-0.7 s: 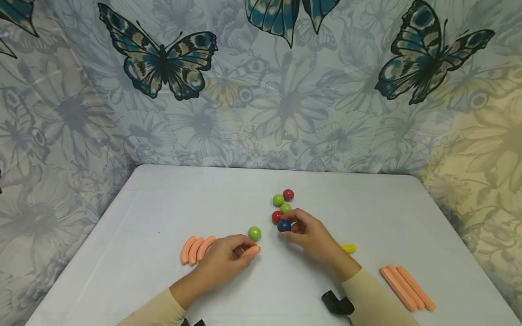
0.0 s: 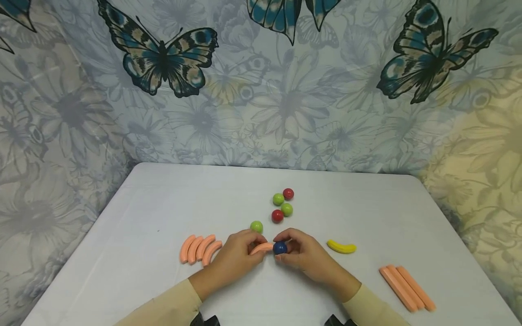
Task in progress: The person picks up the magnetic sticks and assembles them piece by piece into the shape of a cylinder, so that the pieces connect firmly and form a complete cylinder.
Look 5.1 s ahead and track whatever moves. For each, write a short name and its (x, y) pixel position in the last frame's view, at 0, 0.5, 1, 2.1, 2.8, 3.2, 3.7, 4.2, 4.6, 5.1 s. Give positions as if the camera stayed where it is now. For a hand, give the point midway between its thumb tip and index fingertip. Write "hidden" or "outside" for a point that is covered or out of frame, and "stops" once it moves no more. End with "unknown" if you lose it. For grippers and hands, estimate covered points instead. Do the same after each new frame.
blue magnetic ball: (280, 248) (282, 251) (289, 253) (294, 248) (289, 252) (282, 262) (282, 262) (285, 262) stops
green magnetic ball: (257, 227) (265, 215) (265, 215) (253, 230) (261, 233) (263, 232) (262, 233) (271, 230) (270, 230) (269, 234)
curved peach magnetic stick: (262, 247) (268, 245) (271, 245) (281, 235) (279, 237) (278, 242) (277, 242) (283, 243) stops
curved peach magnetic stick: (210, 251) (210, 251) (210, 251) (210, 251) (210, 251) (210, 251) (210, 251) (210, 251) (222, 252) (242, 243)
left hand: (276, 250) (268, 241) (266, 214) (264, 231) (268, 235) (267, 231) (242, 212) (234, 239) (234, 253) (250, 244)
right hand: (281, 251) (284, 254) (291, 256) (296, 252) (291, 252) (293, 245) (285, 238) (286, 237) (283, 237) (282, 240)

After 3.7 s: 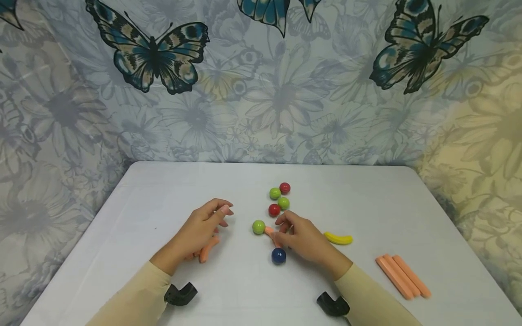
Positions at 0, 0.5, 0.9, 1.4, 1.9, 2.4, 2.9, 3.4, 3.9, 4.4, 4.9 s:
blue magnetic ball: (279, 256) (282, 256) (282, 256) (285, 258) (286, 260) (281, 263) (281, 270) (269, 274) (268, 266) stops
green magnetic ball: (259, 227) (268, 224) (267, 225) (265, 228) (263, 231) (276, 228) (284, 232) (290, 248) (294, 246) (297, 254) (297, 250)
red magnetic ball: (274, 210) (274, 210) (274, 210) (274, 210) (274, 210) (274, 210) (274, 210) (274, 210) (274, 210) (275, 210) (262, 221)
curved peach magnetic stick: (273, 236) (279, 237) (279, 235) (278, 234) (276, 234) (287, 250) (291, 259) (289, 266) (288, 266) (287, 273) (288, 270)
curved peach magnetic stick: (207, 249) (207, 249) (217, 246) (237, 237) (248, 233) (257, 224) (266, 225) (279, 228) (288, 226) stops
left hand: (238, 208) (230, 235) (230, 248) (247, 238) (260, 234) (240, 219) (218, 215) (225, 220) (249, 220) (282, 210) (272, 222)
right hand: (281, 232) (282, 232) (280, 232) (279, 234) (277, 236) (283, 230) (284, 234) (292, 238) (297, 231) (296, 235) (292, 232)

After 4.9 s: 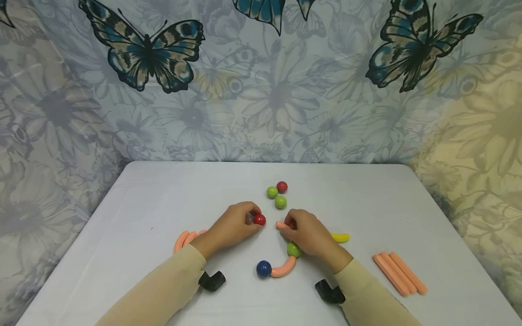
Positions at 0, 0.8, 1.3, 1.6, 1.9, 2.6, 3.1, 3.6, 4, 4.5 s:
blue magnetic ball: (263, 269) (267, 279) (267, 279) (267, 279) (267, 279) (267, 279) (267, 279) (267, 279) (265, 274) (248, 253)
green magnetic ball: (294, 249) (291, 252) (291, 251) (291, 251) (291, 251) (291, 251) (291, 251) (291, 251) (291, 251) (284, 265)
red magnetic ball: (259, 220) (262, 230) (262, 230) (262, 230) (262, 230) (262, 230) (262, 230) (262, 230) (264, 227) (280, 228)
curved peach magnetic stick: (285, 269) (287, 274) (287, 273) (287, 273) (287, 273) (287, 273) (287, 273) (287, 273) (286, 271) (265, 271)
curved peach magnetic stick: (282, 226) (277, 232) (277, 232) (276, 232) (279, 234) (275, 232) (276, 231) (275, 231) (278, 229) (291, 251)
curved peach magnetic stick: (197, 244) (197, 244) (197, 244) (197, 244) (197, 244) (209, 243) (228, 237) (248, 242) (250, 239) (261, 228)
left hand: (269, 221) (269, 230) (245, 216) (228, 211) (222, 212) (220, 238) (236, 241) (255, 243) (261, 259) (259, 259)

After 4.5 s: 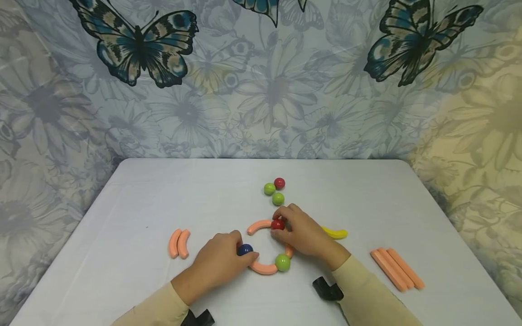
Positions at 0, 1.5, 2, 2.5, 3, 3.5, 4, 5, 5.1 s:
blue magnetic ball: (245, 251) hidden hidden (232, 231) stops
green magnetic ball: (282, 263) (255, 263) (257, 259) (256, 257) (258, 255) (264, 251) stops
red magnetic ball: (277, 225) (269, 229) (265, 223) (265, 223) (263, 220) (261, 217) (261, 216) hidden hidden
curved peach magnetic stick: (263, 269) hidden hidden (240, 254) (239, 253) (244, 253) stops
curved peach magnetic stick: (289, 249) (270, 249) (270, 241) (270, 241) (270, 238) (271, 233) (272, 232) hidden hidden
curved peach magnetic stick: (259, 225) (257, 223) (251, 219) (247, 220) stops
straight peach magnetic stick: (406, 268) hidden hidden (406, 267) (397, 239) (323, 201) (267, 201) (232, 218) (233, 217)
left hand: (256, 257) (265, 242) (264, 240) (245, 233) (241, 233) stops
right hand: (279, 228) (317, 207) (385, 241) (404, 255) (397, 227) (330, 195) (270, 200) (236, 217) (236, 217)

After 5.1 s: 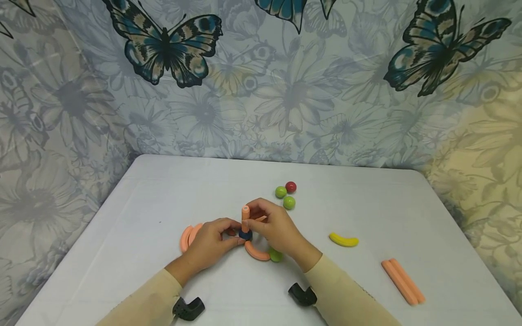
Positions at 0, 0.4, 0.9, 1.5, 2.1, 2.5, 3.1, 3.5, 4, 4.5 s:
straight peach magnetic stick: (408, 280) (408, 280) (408, 280) (408, 280) (408, 280) (412, 279) (404, 243) (356, 221) (304, 214) (280, 204)
right hand: (250, 218) (262, 209) (332, 196) (423, 213) (409, 251) (405, 259) (407, 232) (362, 212) (311, 207) (288, 198)

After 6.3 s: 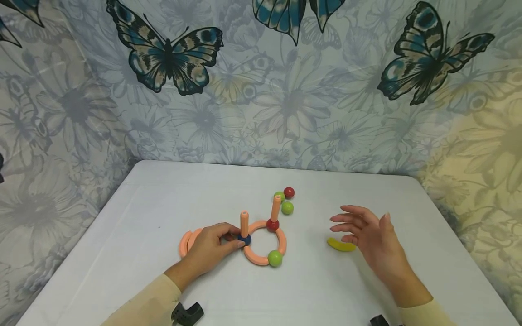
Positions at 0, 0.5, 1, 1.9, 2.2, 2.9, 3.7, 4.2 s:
straight peach magnetic stick: (395, 287) (395, 287) (395, 287) (375, 266) (340, 252) (279, 242) stops
right hand: (368, 210) (416, 234) (394, 255) (380, 248) (346, 242) (287, 236) (285, 239) (299, 206)

